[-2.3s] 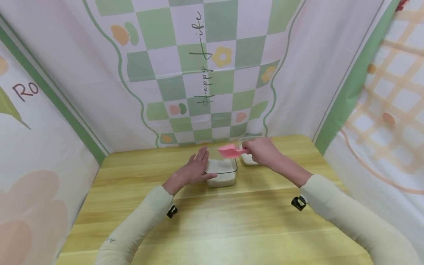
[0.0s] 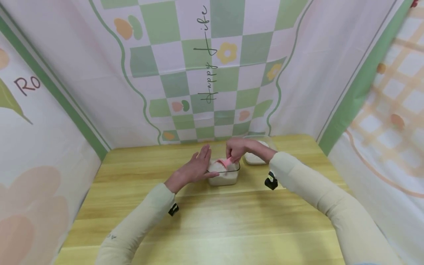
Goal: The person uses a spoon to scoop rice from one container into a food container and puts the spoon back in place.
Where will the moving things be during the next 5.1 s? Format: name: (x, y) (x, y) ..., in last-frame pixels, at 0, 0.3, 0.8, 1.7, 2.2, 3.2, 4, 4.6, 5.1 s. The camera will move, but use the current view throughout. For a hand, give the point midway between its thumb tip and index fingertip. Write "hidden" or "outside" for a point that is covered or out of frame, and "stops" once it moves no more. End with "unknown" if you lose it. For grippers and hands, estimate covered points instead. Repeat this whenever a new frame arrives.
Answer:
pink plastic scoop: (225, 163) (225, 163) (226, 163) (230, 157) (234, 154) (247, 151) (260, 151) (272, 150) (275, 150)
right hand: (243, 161) (246, 161) (246, 163) (250, 161) (256, 158) (270, 157) (282, 157) (294, 154) (297, 153)

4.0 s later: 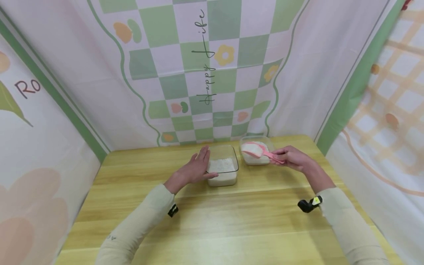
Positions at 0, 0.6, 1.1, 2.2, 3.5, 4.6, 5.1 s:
pink plastic scoop: (258, 151) (270, 150) (273, 150) (274, 147) (272, 143) (268, 138) (248, 143)
right hand: (280, 157) (291, 154) (295, 153) (295, 150) (293, 147) (289, 141) (271, 143)

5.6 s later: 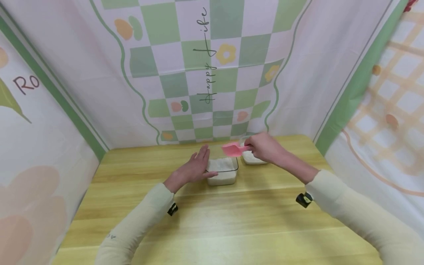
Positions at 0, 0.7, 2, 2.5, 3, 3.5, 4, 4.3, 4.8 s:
pink plastic scoop: (236, 149) (222, 161) (221, 165) (221, 164) (222, 163) (223, 162) (225, 162) (228, 161) (230, 158)
right hand: (258, 149) (236, 160) (234, 162) (235, 162) (239, 161) (243, 161) (247, 162) (250, 161) (253, 160)

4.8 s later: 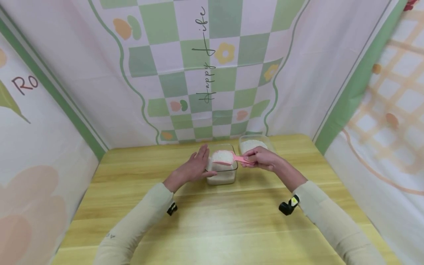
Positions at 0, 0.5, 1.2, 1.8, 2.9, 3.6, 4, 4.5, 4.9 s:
pink plastic scoop: (229, 158) (231, 155) (233, 155) (235, 153) (256, 147) (267, 145) stops
right hand: (252, 159) (254, 158) (255, 157) (259, 155) (277, 151) (287, 150) (290, 148) (290, 145) (290, 144)

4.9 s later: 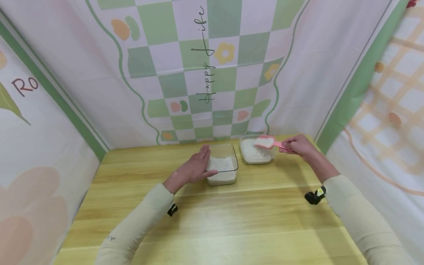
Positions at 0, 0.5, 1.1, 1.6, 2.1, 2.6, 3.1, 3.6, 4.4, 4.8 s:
pink plastic scoop: (270, 143) (269, 143) (269, 144) (269, 145) (271, 145) (275, 144) (267, 141) (240, 147) (217, 157) (221, 164)
right hand: (291, 144) (290, 143) (290, 144) (290, 146) (291, 146) (294, 145) (289, 140) (262, 145) (236, 156) (234, 161)

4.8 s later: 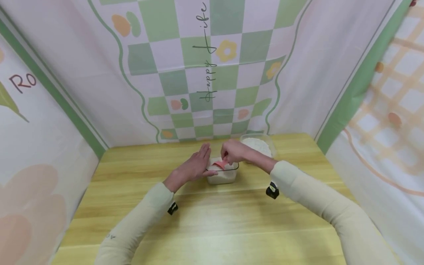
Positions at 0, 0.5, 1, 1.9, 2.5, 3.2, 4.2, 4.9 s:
pink plastic scoop: (221, 163) (222, 162) (223, 161) (231, 154) (237, 151) (252, 146) (274, 146) (275, 145)
right hand: (235, 161) (237, 159) (244, 157) (253, 152) (261, 152) (275, 151) (291, 154) (292, 152)

